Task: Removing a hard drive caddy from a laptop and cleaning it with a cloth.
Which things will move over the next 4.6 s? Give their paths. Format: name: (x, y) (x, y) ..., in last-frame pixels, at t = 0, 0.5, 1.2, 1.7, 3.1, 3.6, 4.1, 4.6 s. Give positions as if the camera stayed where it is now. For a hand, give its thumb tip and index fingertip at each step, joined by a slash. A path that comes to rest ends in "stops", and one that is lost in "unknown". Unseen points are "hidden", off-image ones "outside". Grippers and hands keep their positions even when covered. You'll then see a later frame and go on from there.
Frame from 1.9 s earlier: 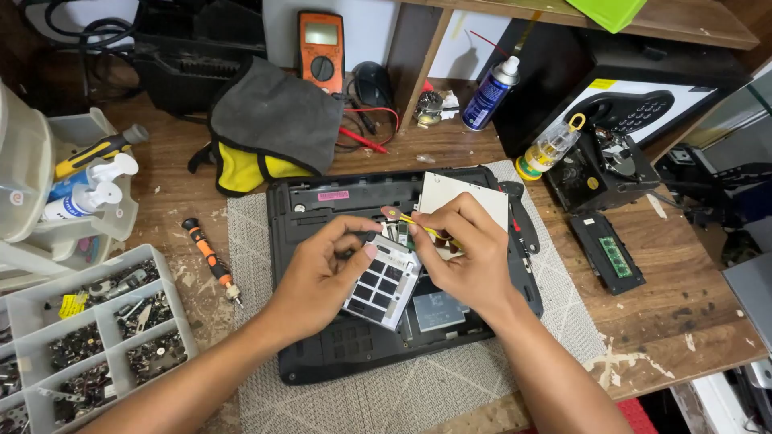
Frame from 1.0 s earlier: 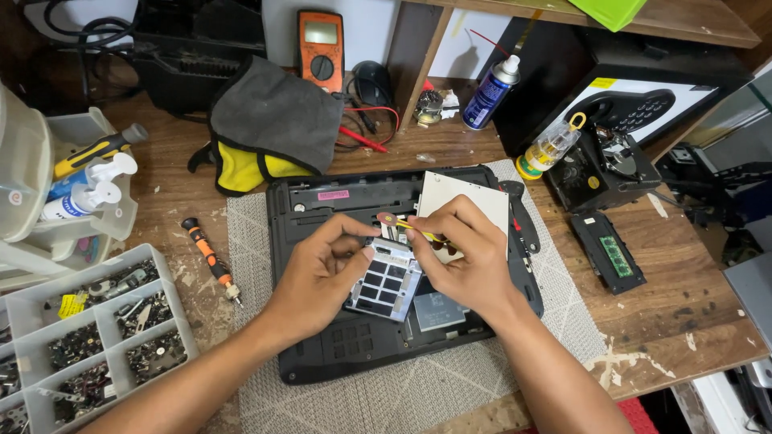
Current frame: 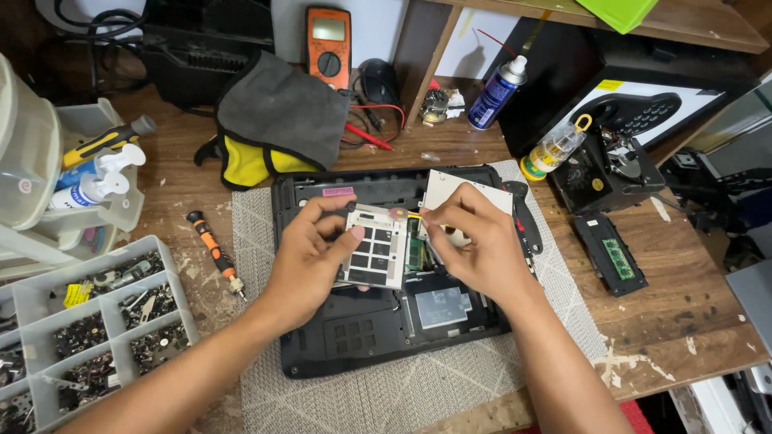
silver metal hard drive caddy: (374, 248) (379, 248) (383, 247) (382, 252) (382, 254) (383, 248) (382, 244) (390, 250)
small yellow-handled brush: (432, 222) (442, 203) (415, 231) (431, 225) (435, 228) (442, 229) (410, 241) (418, 246)
left hand: (353, 233)/(351, 203) (355, 239)/(346, 206) (371, 250)/(349, 220) (366, 244)/(354, 211) (360, 238)/(357, 206) (367, 242)/(349, 216) (373, 255)/(361, 208) (393, 285)/(382, 227)
right hand: (430, 220)/(425, 226) (445, 203)/(437, 213) (414, 231)/(414, 236) (432, 220)/(429, 229) (428, 222)/(418, 227) (429, 220)/(424, 221) (406, 237)/(403, 242) (411, 240)/(405, 244)

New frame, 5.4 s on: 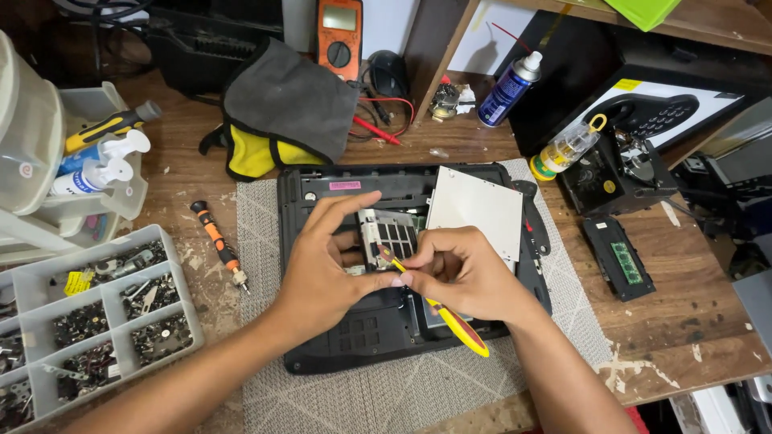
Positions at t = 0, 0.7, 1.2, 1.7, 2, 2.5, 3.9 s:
small yellow-handled brush: (432, 301) (432, 264) (419, 270) (431, 272) (438, 264) (447, 265) (428, 268)
left hand: (404, 286)/(379, 194) (404, 283)/(373, 189) (402, 281)/(372, 194) (398, 280)/(369, 200) (390, 268)/(358, 193) (384, 263)/(350, 191) (389, 273)/(363, 201)
right hand: (406, 280)/(411, 276) (416, 268)/(416, 264) (412, 272)/(409, 271) (421, 277)/(422, 278) (430, 272)/(433, 270) (438, 271)/(442, 267) (418, 269)/(416, 269)

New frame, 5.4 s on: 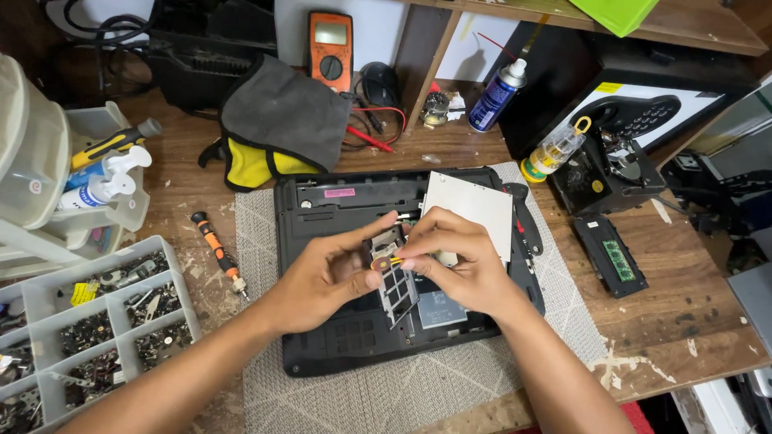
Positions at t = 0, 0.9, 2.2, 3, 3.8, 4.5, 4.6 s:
silver metal hard drive caddy: (394, 278) (386, 264) (368, 248) (354, 248) (357, 259) (364, 267) (364, 263)
left hand: (383, 279)/(390, 217) (367, 249)/(392, 198) (340, 222)/(378, 191) (337, 212)/(386, 205) (331, 214)/(394, 215) (343, 221)/(393, 225) (340, 214)/(389, 219)

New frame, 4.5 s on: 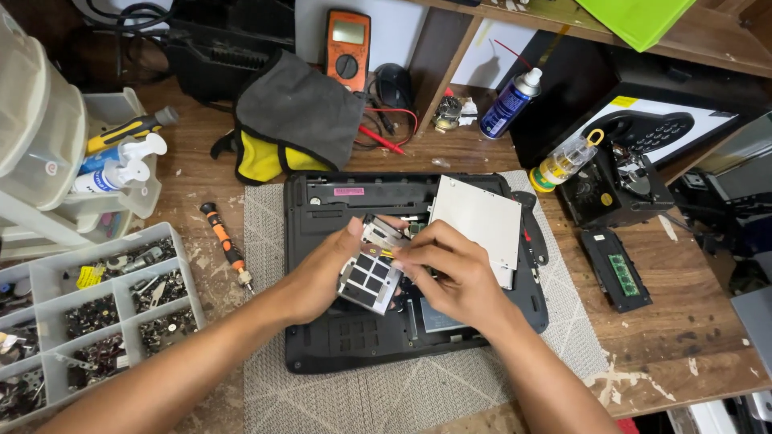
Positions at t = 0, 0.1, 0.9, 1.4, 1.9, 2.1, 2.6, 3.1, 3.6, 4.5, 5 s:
silver metal hard drive caddy: (373, 268) (373, 263) (369, 253) stops
small yellow-handled brush: (405, 258) (405, 256) (414, 260) (412, 262) (412, 262) (412, 264) (409, 266) (400, 266) (422, 247) (397, 276) (406, 253)
left hand: (356, 220)/(404, 227) (352, 213)/(400, 220) (343, 210)/(393, 218) (343, 208)/(397, 219) (341, 208)/(396, 219) (342, 206)/(398, 218) (340, 205)/(395, 217) (344, 208)/(398, 220) (340, 205)/(398, 212) (351, 213)/(395, 217) (345, 210)/(398, 216)
right hand: (398, 257)/(393, 261) (399, 256)/(392, 258) (406, 259)/(397, 263) (403, 261)/(396, 263) (403, 261)/(396, 263) (401, 265)/(394, 264) (399, 267)/(391, 264) (393, 266)/(387, 267) (411, 244)/(410, 241) (391, 273)/(386, 279) (400, 254)/(397, 256)

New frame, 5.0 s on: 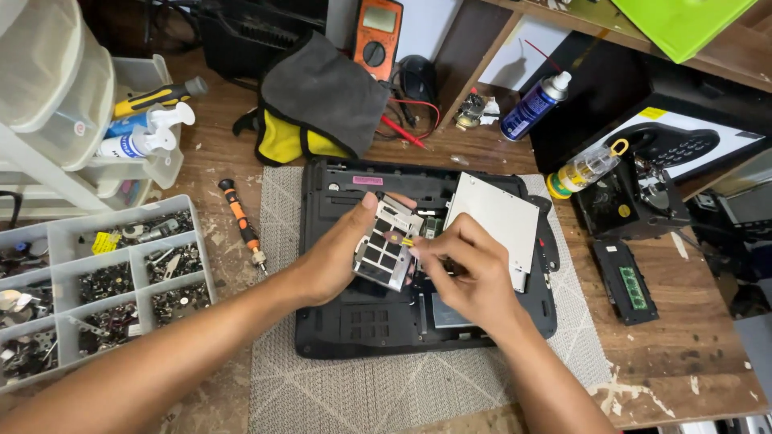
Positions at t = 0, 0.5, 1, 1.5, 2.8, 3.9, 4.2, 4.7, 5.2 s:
silver metal hard drive caddy: (388, 244) (391, 246) (380, 231) (385, 239) (382, 235) (379, 232) (374, 229) (375, 228) (389, 241)
small yellow-handled brush: (423, 248) (402, 274) (408, 273) (404, 275) (406, 279) (412, 276) (397, 276) (391, 275) (401, 274)
left hand: (368, 199)/(418, 210) (377, 207)/(423, 207) (353, 190)/(400, 193) (362, 204)/(412, 207) (358, 187)/(407, 198) (352, 183)/(406, 194) (345, 190)/(388, 188) (360, 203)/(390, 184) (366, 199)/(419, 209)
right hand: (417, 249)/(415, 251) (394, 269)/(394, 279) (400, 273)/(398, 276) (400, 272)/(389, 273) (397, 274)/(389, 277) (401, 274)/(396, 275) (388, 276)/(385, 277) (386, 269)/(382, 274) (395, 265)/(388, 271)

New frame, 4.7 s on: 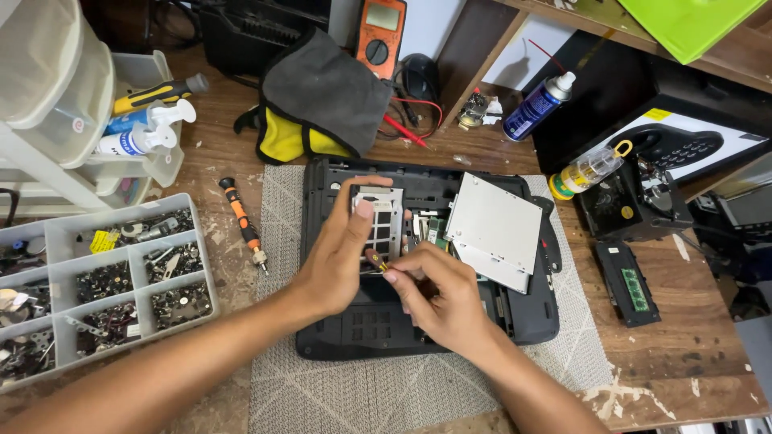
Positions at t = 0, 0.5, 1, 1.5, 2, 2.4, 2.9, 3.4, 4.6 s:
silver metal hard drive caddy: (379, 228) (393, 241) (397, 248) (391, 242) (390, 250) stops
small yellow-handled brush: (393, 275) (405, 274) (396, 281) (403, 270) (411, 264) (426, 248) (417, 265) (411, 271) (433, 252)
left hand: (364, 202)/(393, 183) (369, 198)/(422, 208) (381, 207)/(431, 215) (368, 200)/(420, 210) (372, 198)/(417, 210) (374, 203)/(422, 215) (371, 206)/(418, 217) (371, 209)/(417, 218) (373, 206)/(423, 220)
right hand: (388, 269)/(385, 273) (398, 265)/(391, 271) (395, 274)/(383, 277) (399, 268)/(391, 269) (405, 264)/(397, 263) (421, 247)/(416, 247) (415, 263)/(408, 266) (408, 267)/(401, 271) (423, 245)/(420, 247)

